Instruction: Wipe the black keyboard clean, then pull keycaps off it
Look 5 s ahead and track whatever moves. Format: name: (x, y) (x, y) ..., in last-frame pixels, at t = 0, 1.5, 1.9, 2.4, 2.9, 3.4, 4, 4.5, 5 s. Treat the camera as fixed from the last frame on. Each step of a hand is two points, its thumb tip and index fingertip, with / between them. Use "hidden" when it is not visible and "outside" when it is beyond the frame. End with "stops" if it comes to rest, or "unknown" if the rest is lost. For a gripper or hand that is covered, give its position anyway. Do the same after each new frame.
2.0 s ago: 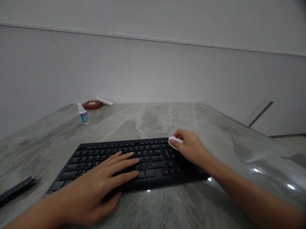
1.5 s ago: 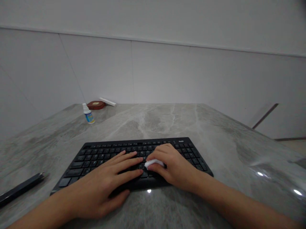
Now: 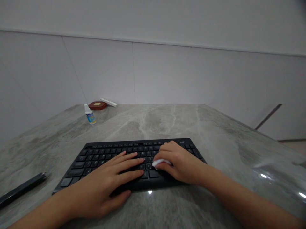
white cleaning pad: (161, 163) (164, 163) (154, 165) (168, 161) (169, 162) (168, 162) (157, 166) (163, 163) (170, 161)
right hand: (158, 164)/(155, 164) (159, 166)/(156, 164) (151, 166)/(149, 165) (163, 161)/(162, 163) (165, 161)/(163, 164) (163, 162)/(160, 162) (156, 166)/(152, 163) (162, 164)/(157, 163) (170, 160)/(164, 161)

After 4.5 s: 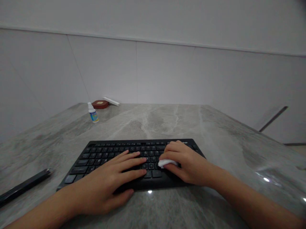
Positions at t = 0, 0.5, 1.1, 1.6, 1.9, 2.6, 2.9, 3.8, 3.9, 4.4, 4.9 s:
white cleaning pad: (166, 163) (173, 161) (169, 162) (162, 160) (163, 166) (179, 161) (178, 161) (178, 161) (179, 162) (178, 161) (172, 163)
right hand: (165, 164)/(160, 163) (173, 161)/(168, 161) (165, 163)/(163, 165) (160, 160)/(156, 159) (161, 167)/(157, 166) (180, 163)/(177, 163) (179, 164)/(175, 164) (177, 164)/(174, 165) (177, 164)/(174, 166) (177, 162)/(175, 164) (174, 164)/(163, 164)

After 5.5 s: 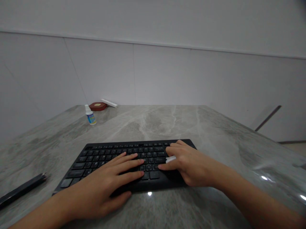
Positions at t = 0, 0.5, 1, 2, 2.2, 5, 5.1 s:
white cleaning pad: (171, 160) (175, 156) (159, 171) (177, 154) (176, 161) (192, 158) (192, 157)
right hand: (175, 170)/(158, 172) (179, 165)/(170, 173) (160, 171)/(150, 169) (174, 155)/(169, 155) (176, 163)/(171, 163) (194, 162)/(190, 162) (195, 162)/(192, 161)

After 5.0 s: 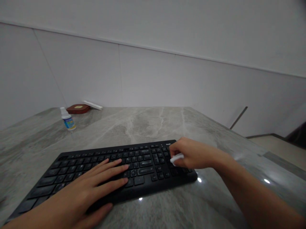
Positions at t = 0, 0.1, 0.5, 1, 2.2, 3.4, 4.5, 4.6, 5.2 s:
right hand: (178, 163)/(175, 162) (179, 162)/(176, 162) (178, 163)/(176, 163) (177, 162)/(174, 162) (171, 167)/(168, 166) (177, 167)/(175, 165) (177, 161)/(175, 161) (177, 161)/(175, 161) (183, 159)/(179, 159)

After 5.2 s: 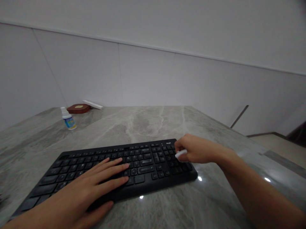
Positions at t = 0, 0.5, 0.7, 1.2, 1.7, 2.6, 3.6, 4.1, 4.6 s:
white cleaning pad: (181, 154) (181, 156) (180, 155) (183, 156) (185, 147) (180, 157) (180, 155) (186, 156) (189, 163)
right hand: (183, 158)/(180, 158) (182, 161)/(180, 159) (183, 159)/(180, 157) (185, 160)/(183, 158) (184, 150)/(185, 150) (183, 161)/(181, 159) (182, 160)/(179, 159) (190, 162)/(187, 158) (195, 170)/(190, 164)

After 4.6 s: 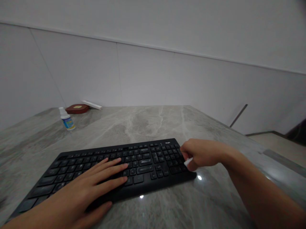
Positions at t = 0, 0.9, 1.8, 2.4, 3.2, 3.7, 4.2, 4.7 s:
black keyboard: (115, 170) (115, 170) (115, 170) (115, 170) (115, 170) (115, 170) (124, 169) (160, 166)
white cleaning pad: (188, 162) (182, 160) (180, 161) (172, 166) (175, 167) (175, 169) (164, 162) (143, 159)
left hand: (106, 194)/(126, 180) (104, 194)/(126, 178) (105, 194)/(126, 179) (104, 194)/(127, 179) (104, 196)/(127, 179) (110, 189)/(126, 169) (73, 159)/(79, 153) (108, 163)/(106, 154)
right hand: (194, 170)/(189, 163) (186, 167)/(183, 162) (183, 167)/(180, 164) (173, 170)/(172, 169) (177, 175)/(175, 172) (180, 176)/(178, 174) (158, 162)/(160, 161) (145, 159)/(147, 153)

